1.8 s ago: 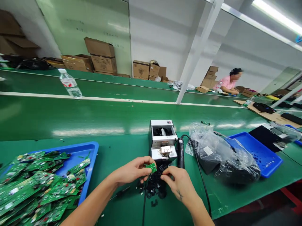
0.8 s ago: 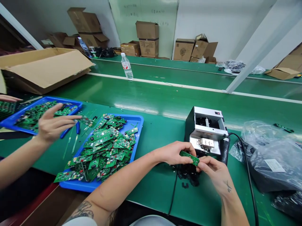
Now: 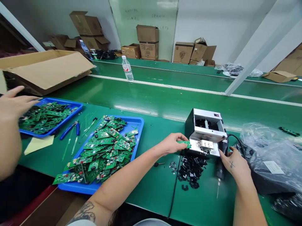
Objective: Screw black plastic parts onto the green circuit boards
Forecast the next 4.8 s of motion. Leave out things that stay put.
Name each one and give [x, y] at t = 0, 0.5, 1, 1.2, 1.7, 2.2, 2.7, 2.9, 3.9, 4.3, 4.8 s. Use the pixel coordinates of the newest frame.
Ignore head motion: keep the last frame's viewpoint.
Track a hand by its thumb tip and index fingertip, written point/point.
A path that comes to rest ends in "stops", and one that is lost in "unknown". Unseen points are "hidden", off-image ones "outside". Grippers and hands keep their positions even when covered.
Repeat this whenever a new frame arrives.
black electric screwdriver: [221, 161] [265, 157] [256, 135] [253, 132] [250, 133] [233, 120] [230, 120] [230, 122] [227, 125] [229, 130] [234, 130]
right hand: [217, 148]/[226, 147] [277, 150]/[260, 147] outside/[240, 129] [295, 144]/[235, 130] outside/[233, 127] [271, 130]/[214, 118] [260, 132]/[211, 118] [267, 133]/[212, 119] [250, 145]/[207, 123] [279, 153]/[209, 125] [294, 144]/[218, 124]

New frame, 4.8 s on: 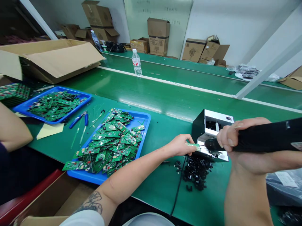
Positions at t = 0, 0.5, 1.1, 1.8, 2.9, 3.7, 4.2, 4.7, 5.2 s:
black electric screwdriver: [262, 138] [263, 139] [263, 138] [262, 140] [254, 134] [291, 153] [282, 153] [271, 139] [272, 142]
right hand: outside/[239, 129] outside/[259, 130] outside/[257, 131] outside/[253, 131] [279, 156]/[224, 127] outside/[260, 142] outside/[247, 142] outside/[244, 136] outside/[247, 136]

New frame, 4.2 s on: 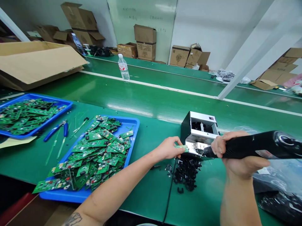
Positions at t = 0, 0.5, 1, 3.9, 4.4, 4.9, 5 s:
black electric screwdriver: [252, 146] [244, 134] [245, 137] hidden [216, 159] [216, 163] [216, 163]
green circuit board: [182, 148] [179, 149] [177, 150] [158, 114] stops
green circuit board: hidden hidden hidden hidden [129, 129] [163, 142] [167, 147]
left hand: [186, 151]/[182, 149] [186, 151]/[182, 149] [187, 152]/[182, 150] [135, 134]/[136, 130] [129, 132]/[130, 130] [164, 143]/[165, 138] [168, 148]/[168, 144]
right hand: [270, 168]/[224, 139] [273, 149]/[222, 133] [283, 149]/[224, 134] unknown

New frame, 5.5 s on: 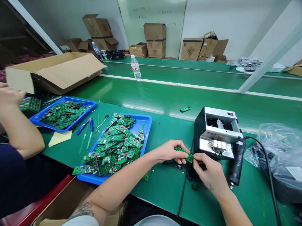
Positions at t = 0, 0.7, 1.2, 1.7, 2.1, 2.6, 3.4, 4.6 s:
black electric screwdriver: [237, 163] [237, 163] [237, 163] [237, 163] [241, 160] outside [281, 138] [254, 122]
green circuit board: [185, 154] [186, 156] [187, 156] [193, 145] [194, 143] [194, 144] [197, 146] [197, 146]
small black plastic part: [193, 159] [195, 161] [196, 161] [200, 146] [200, 144] [201, 145] [202, 147] [203, 148]
left hand: [192, 156]/[188, 154] [194, 156]/[188, 155] [193, 156]/[192, 156] [197, 145]/[197, 145] [199, 142]/[196, 143] [199, 145]/[194, 144] [201, 146]/[196, 146] [202, 146]/[197, 147]
right hand: [196, 161]/[194, 160] [197, 164]/[196, 164] [199, 164]/[198, 163] [252, 156]/[256, 155] [234, 153]/[236, 152] outside outside/[244, 128] outside/[225, 120]

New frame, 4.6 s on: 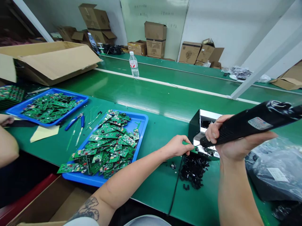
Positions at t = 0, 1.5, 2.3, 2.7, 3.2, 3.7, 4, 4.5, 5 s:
black electric screwdriver: [245, 125] hidden hidden [272, 150] [233, 164] [229, 165] stops
green circuit board: [190, 147] [191, 148] [191, 146] [191, 147] [186, 146] [186, 141] [187, 142] [191, 155] [196, 160]
small black plastic part: hidden hidden hidden hidden hidden hidden hidden [204, 176] [202, 161]
left hand: [195, 147]/[190, 148] [196, 149]/[191, 149] [195, 147]/[191, 147] [196, 146]/[191, 145] [188, 147]/[186, 147] [191, 146]/[185, 144] [194, 151]/[188, 147] [197, 155]/[193, 155] [201, 160]/[198, 159]
right hand: [287, 134]/[218, 122] outside/[229, 128] outside/[226, 135] outside/[246, 129] [232, 152]/[231, 156] [223, 168]/[223, 167] [204, 185]/[196, 182] [209, 181]/[204, 179] [204, 161]/[204, 158]

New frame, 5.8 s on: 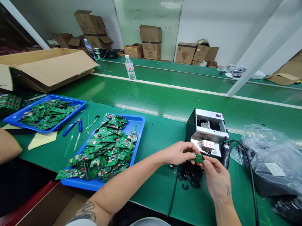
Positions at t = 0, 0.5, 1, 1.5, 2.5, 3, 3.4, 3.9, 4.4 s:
black electric screwdriver: [225, 158] [225, 158] [228, 165] [291, 160] hidden hidden hidden hidden hidden
green circuit board: [196, 158] [188, 148] [186, 146] [187, 145] stops
left hand: [198, 157]/[200, 157] [189, 146]/[190, 146] stops
right hand: [204, 160]/[203, 157] [228, 161]/[227, 154] [221, 156]/[225, 154] outside/[270, 146] outside/[236, 126] [281, 131]/[220, 116] [262, 137]/[212, 121] outside/[241, 129] outside/[233, 133]

